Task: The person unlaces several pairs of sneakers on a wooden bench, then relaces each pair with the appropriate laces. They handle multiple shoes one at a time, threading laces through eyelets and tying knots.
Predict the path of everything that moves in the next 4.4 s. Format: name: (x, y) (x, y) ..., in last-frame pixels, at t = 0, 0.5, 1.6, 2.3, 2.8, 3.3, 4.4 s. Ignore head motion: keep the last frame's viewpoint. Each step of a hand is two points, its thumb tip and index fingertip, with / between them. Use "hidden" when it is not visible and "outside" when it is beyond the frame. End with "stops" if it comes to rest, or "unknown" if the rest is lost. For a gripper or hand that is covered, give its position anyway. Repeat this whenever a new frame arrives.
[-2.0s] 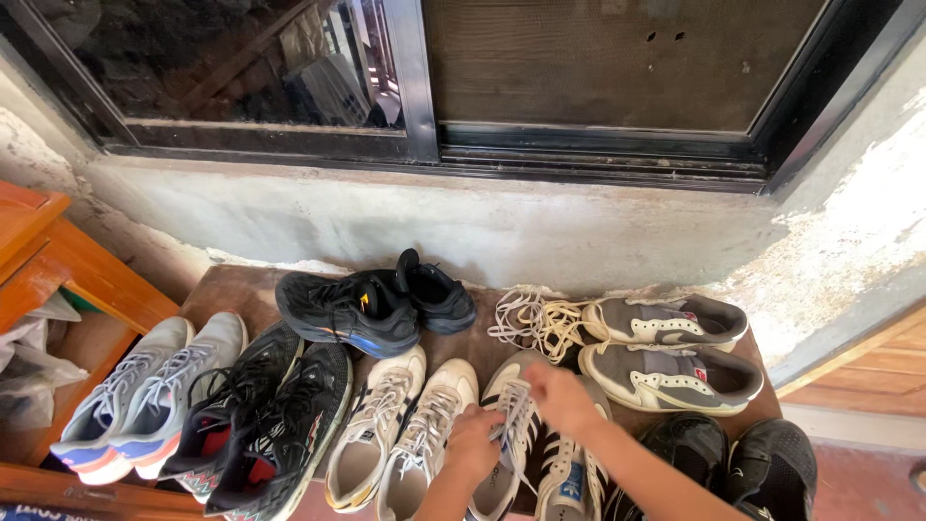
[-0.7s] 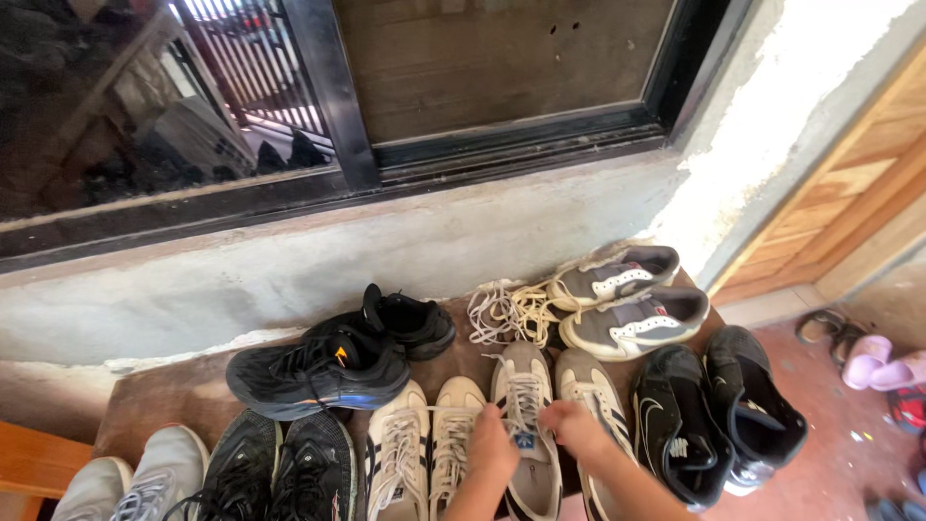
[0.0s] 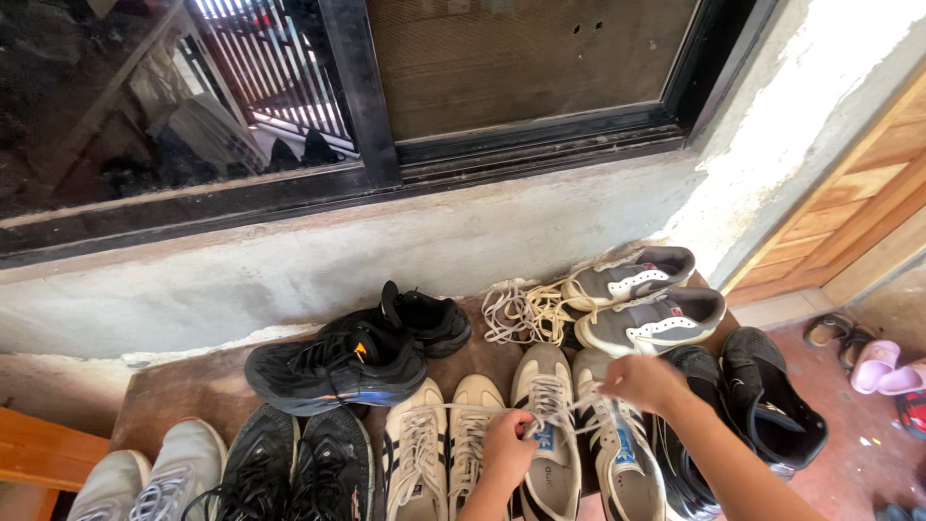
left hand: (531, 442)/(527, 422) (536, 420)/(533, 425) (514, 373)/(523, 379) (542, 420)/(540, 416) (543, 416)/(540, 415) (523, 399)/(525, 406) (499, 392)/(503, 392)
right hand: (596, 386)/(607, 387) (548, 449)/(547, 432) (554, 389)/(555, 388) (554, 419)/(553, 418) (556, 398)/(556, 405) (581, 379)/(579, 383) (649, 355)/(648, 339)

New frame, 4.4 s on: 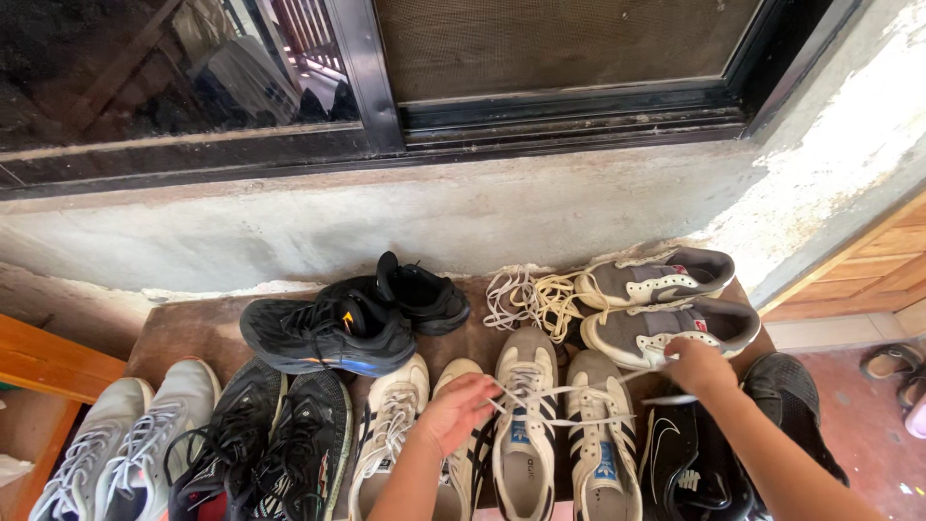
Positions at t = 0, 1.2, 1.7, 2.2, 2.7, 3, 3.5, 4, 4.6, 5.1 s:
flat greyish-white shoelace: (531, 395) (507, 388) (534, 383) (534, 380) (546, 386) (529, 376) (545, 387) (542, 380) (536, 384) (550, 386)
left hand: (480, 383)/(485, 383) (340, 331)/(326, 331) (532, 397)/(536, 390) (532, 384)/(522, 375) (542, 384)/(546, 380) (515, 318)/(528, 321) (520, 404)/(520, 401) (534, 349)/(534, 337) (526, 386)/(522, 385) (551, 368)/(552, 370)
right hand: (657, 368)/(660, 350) (545, 401)/(550, 406) (540, 388)/(537, 393) (545, 397)/(537, 392) (539, 342)/(533, 351) (541, 397)/(526, 390) (584, 353)/(583, 336) (540, 410)/(536, 388) (542, 389)/(535, 389) (531, 398)/(532, 399)

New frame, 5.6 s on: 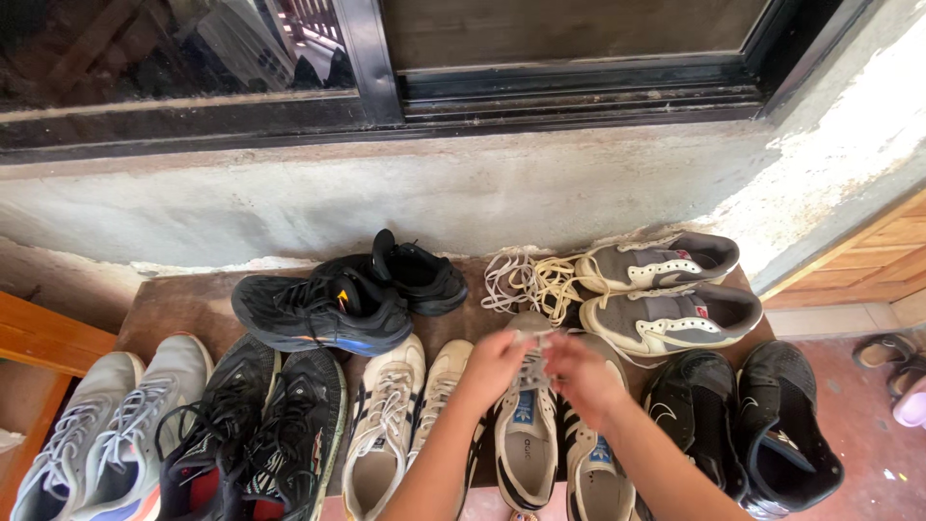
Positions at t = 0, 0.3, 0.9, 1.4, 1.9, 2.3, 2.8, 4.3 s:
flat greyish-white shoelace: (531, 366) (528, 358) (522, 378) (527, 365) (539, 369) (546, 368) (550, 362) (531, 361)
left hand: (529, 342)/(537, 345) (544, 292)/(550, 294) (486, 373)/(478, 372) (517, 383)/(518, 371) (516, 379)/(510, 368) (519, 379)/(513, 373) (525, 378)/(522, 374) (520, 376)/(524, 375)
right hand: (553, 367)/(547, 343) (538, 373)/(537, 389) (549, 375)/(551, 375) (538, 381)/(540, 381) (580, 326)/(570, 318) (619, 338)/(597, 308) (580, 353)/(565, 324) (549, 309)/(541, 318)

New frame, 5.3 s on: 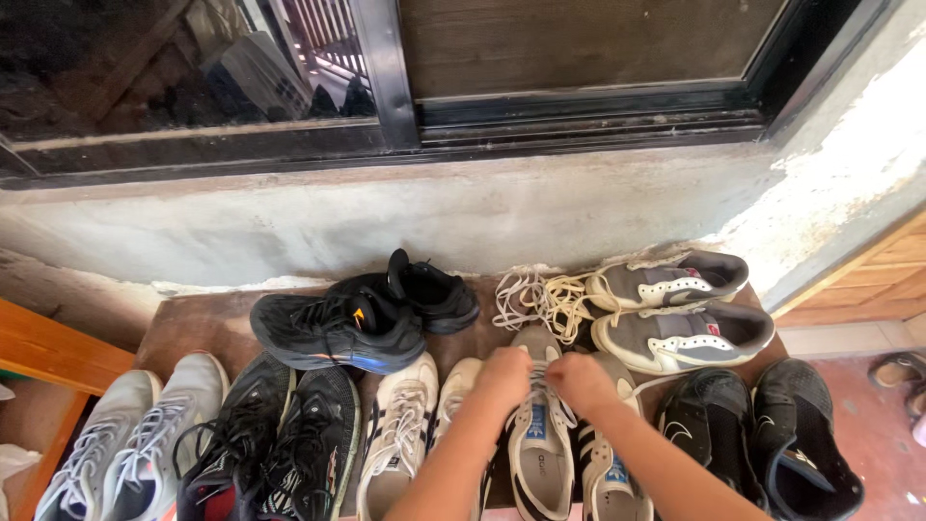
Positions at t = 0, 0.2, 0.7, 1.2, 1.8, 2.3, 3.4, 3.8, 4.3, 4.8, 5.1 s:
white sneaker with three black stripes and blue tongue label: (538, 420) (537, 421) (537, 415) (548, 410) (548, 410) (548, 410) (543, 401) stops
flat greyish-white shoelace: (538, 378) (536, 367) (535, 374) (550, 384) (538, 373) (544, 358) (537, 361) (537, 362) (555, 360) stops
left hand: (524, 372)/(528, 369) (523, 381)/(526, 379) (524, 377)/(522, 374) (527, 384)/(518, 383) (467, 344)/(476, 341) (429, 288)/(447, 306) (523, 366)/(527, 365) (529, 364)/(526, 352) (537, 369)/(531, 357) (541, 363)/(543, 364) (546, 357)/(538, 357)
right hand: (547, 377)/(547, 376) (544, 386)/(542, 382) (541, 386)/(547, 384) (576, 344)/(584, 367) (624, 343)/(613, 342) (665, 277)/(638, 305) (550, 366)/(551, 367) (543, 359)/(543, 363) (555, 339)/(554, 337) (550, 362)/(551, 354) (563, 366)/(561, 358)

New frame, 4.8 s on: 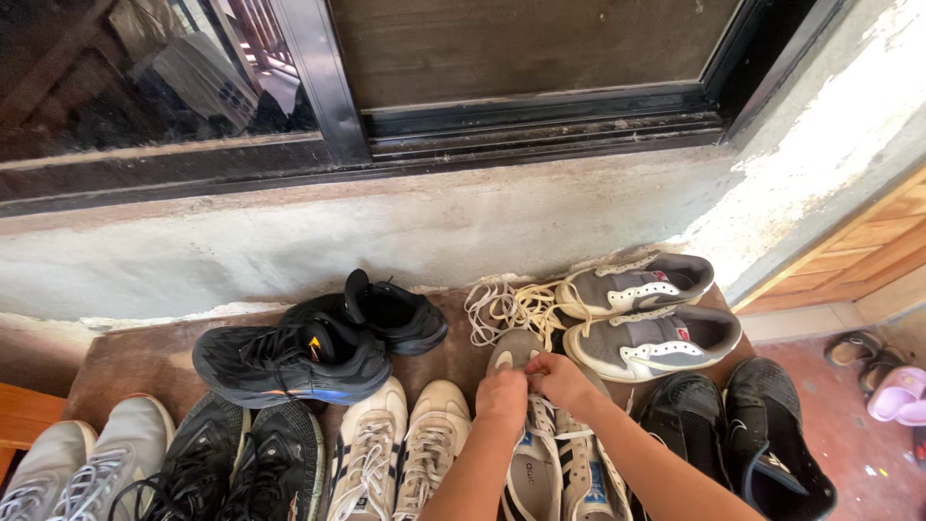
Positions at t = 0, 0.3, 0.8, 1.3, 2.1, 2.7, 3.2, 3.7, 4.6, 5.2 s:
flat greyish-white shoelace: (534, 392) (532, 388) (513, 390) (509, 389) (509, 384) (501, 382) (460, 351) (436, 365) (517, 342) (488, 357)
left hand: (516, 386)/(519, 385) (521, 380)/(513, 379) (478, 380)/(471, 385) (435, 378)/(423, 388) (396, 334)/(388, 313) (441, 360)/(437, 355) (495, 403)/(509, 374) (513, 405)/(498, 366) (521, 251)/(538, 276) (481, 352)/(486, 357)
right hand: (526, 383)/(527, 374) (539, 386)/(537, 378) (597, 344)/(589, 351) (616, 321)/(621, 325) (628, 347)/(617, 333) (529, 390)/(522, 387) (524, 398)/(521, 390) (517, 393)/(513, 379) (500, 394)/(495, 377) (515, 382)/(524, 376)

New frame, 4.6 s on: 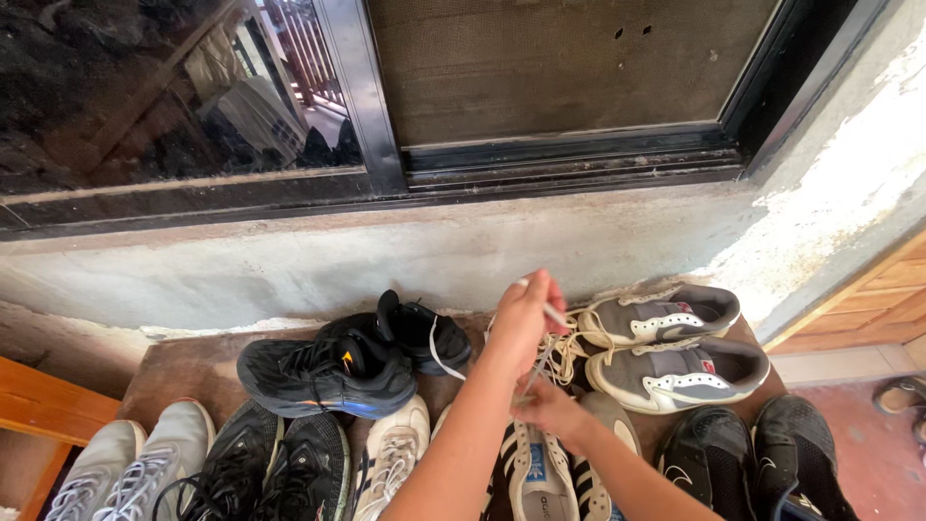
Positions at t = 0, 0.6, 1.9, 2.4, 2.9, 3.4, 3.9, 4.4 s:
flat greyish-white shoelace: (535, 362) (508, 377) (562, 349) (562, 340) stops
cream sneaker with crossed dark stripes and tan heel: (447, 441) (447, 441) (447, 441) (447, 441) outside outside outside outside
off-white shoelace: hidden hidden hidden (434, 504) outside outside (407, 507) outside
left hand: (539, 273)/(555, 296) (500, 369)/(505, 374) (552, 336)/(538, 312) (443, 485)/(438, 470) outside outside/(422, 511) (447, 507)/(439, 493) outside/(429, 502)
right hand: (517, 409)/(513, 394) (532, 400)/(541, 395) (576, 340)/(578, 317) (469, 514)/(467, 498) outside (432, 504)/(427, 501) outside/(449, 518) (480, 510)/(471, 505)

